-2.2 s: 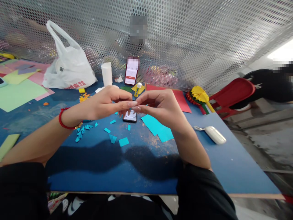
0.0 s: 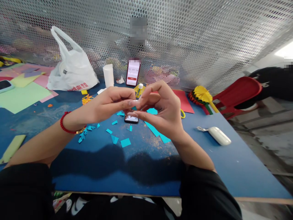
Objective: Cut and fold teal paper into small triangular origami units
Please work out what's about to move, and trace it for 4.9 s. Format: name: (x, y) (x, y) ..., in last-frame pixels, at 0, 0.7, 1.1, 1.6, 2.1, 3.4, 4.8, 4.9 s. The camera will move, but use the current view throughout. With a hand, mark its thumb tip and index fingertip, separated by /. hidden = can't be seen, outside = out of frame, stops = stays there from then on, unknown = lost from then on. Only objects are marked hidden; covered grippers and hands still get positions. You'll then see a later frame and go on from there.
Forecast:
left hand: (146, 103)/(128, 112) (145, 106)/(126, 116) (141, 107)/(127, 117) (128, 115)/(125, 121) (129, 116)/(124, 121) (135, 120)/(125, 122) (135, 111)/(129, 115) (134, 110)/(126, 115)
right hand: (126, 116)/(142, 100) (135, 111)/(134, 110) (135, 112)/(134, 112) (142, 117)/(133, 117) (146, 119)/(135, 120) (133, 114)/(134, 116) (131, 103)/(138, 110) (135, 96)/(141, 103)

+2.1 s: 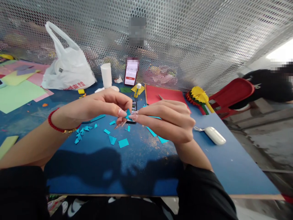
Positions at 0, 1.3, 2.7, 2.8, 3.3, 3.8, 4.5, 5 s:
small folded teal paper piece: (128, 114) (130, 115) (131, 107) (129, 107) (101, 61) (93, 53) (103, 61) (114, 74)
red and yellow handled scissors: (171, 110) (171, 110) (171, 110) (171, 110) (170, 108) (168, 107) (152, 83) (147, 93)
left hand: (127, 117)/(122, 122) (133, 120)/(123, 122) (133, 112)/(127, 115) (132, 111)/(124, 116) (107, 65)/(104, 71) (103, 59)/(96, 63) (114, 68)/(106, 73) (120, 79)/(117, 86)
right hand: (144, 120)/(133, 121) (131, 115)/(132, 116) (129, 103)/(136, 110) (133, 96)/(139, 103) (170, 108)/(173, 106) (165, 108)/(170, 108) (143, 93)/(148, 106) (143, 95)/(140, 111)

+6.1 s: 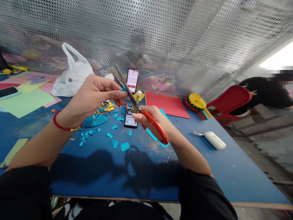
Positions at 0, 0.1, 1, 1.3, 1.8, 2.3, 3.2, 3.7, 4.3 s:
small folded teal paper piece: (124, 89) (124, 89) (122, 91) (121, 93) (121, 92) (117, 89) (124, 135) (129, 142) (130, 142)
red and yellow handled scissors: (136, 106) (137, 106) (136, 108) (136, 108) (139, 100) (155, 106) (168, 110) stops
left hand: (126, 96)/(124, 99) (127, 96)/(124, 99) (122, 95)/(118, 101) (122, 98)/(115, 102) (122, 98)/(114, 100) (119, 92)/(116, 95) (124, 137)/(122, 142) (130, 146)/(127, 152) (129, 146)/(130, 148)
right hand: (127, 116)/(143, 124) (127, 116)/(143, 125) (128, 113)/(145, 124) (128, 113)/(146, 124) (132, 109)/(149, 119) unknown

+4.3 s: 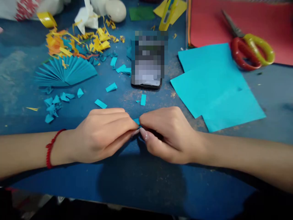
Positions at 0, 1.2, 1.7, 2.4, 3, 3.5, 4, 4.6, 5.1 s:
small folded teal paper piece: (137, 123) (135, 129) (135, 128) (133, 133) (135, 132) (131, 128) (134, 139) (134, 142) (131, 135)
left hand: (135, 130)/(135, 135) (132, 128)/(130, 134) (129, 132)/(126, 141) unknown
right hand: (142, 133)/(156, 137) (138, 130)/(149, 137) (138, 134)/(146, 141) (133, 135)/(145, 142) (136, 134)/(140, 139) (130, 140)/(136, 138) (136, 151)/(142, 150) (139, 150)/(142, 152) (135, 141)/(142, 147)

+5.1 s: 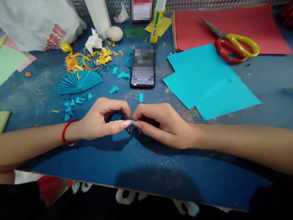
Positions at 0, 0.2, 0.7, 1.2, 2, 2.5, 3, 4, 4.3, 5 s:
small folded teal paper piece: (130, 122) (129, 121) (129, 119) (129, 120) (127, 114) (128, 113) (128, 113) (131, 118) stops
left hand: (133, 122)/(128, 124) (131, 122)/(127, 122) (131, 115)/(128, 121) (132, 124)/(125, 127) (132, 120)/(125, 130) (132, 118)/(123, 125) (135, 118)/(123, 120) (132, 120)/(126, 125) (132, 120)/(130, 122) (129, 121)/(130, 124)
right hand: (133, 125)/(139, 130) (133, 123)/(139, 129) (129, 123)/(139, 124) (129, 122)/(138, 123) (132, 113)/(135, 113) (135, 111)/(136, 111) (140, 106)/(133, 115) (136, 115)/(134, 110) (136, 115)/(138, 110) (134, 116)/(145, 107)

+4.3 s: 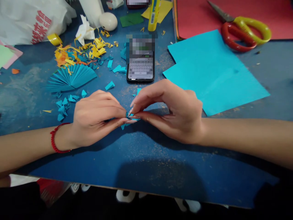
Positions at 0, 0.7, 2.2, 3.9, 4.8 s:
small folded teal paper piece: (129, 116) (129, 116) (129, 113) (124, 124) (129, 114)
left hand: (130, 118)/(128, 121) (126, 120)/(128, 123) (126, 118)/(128, 118) (108, 84)/(110, 113) (124, 116)/(125, 121)
right hand: (133, 114)/(135, 107) (132, 114)/(143, 104) (133, 113)/(136, 105) (127, 122)/(128, 123) (135, 112)/(133, 112)

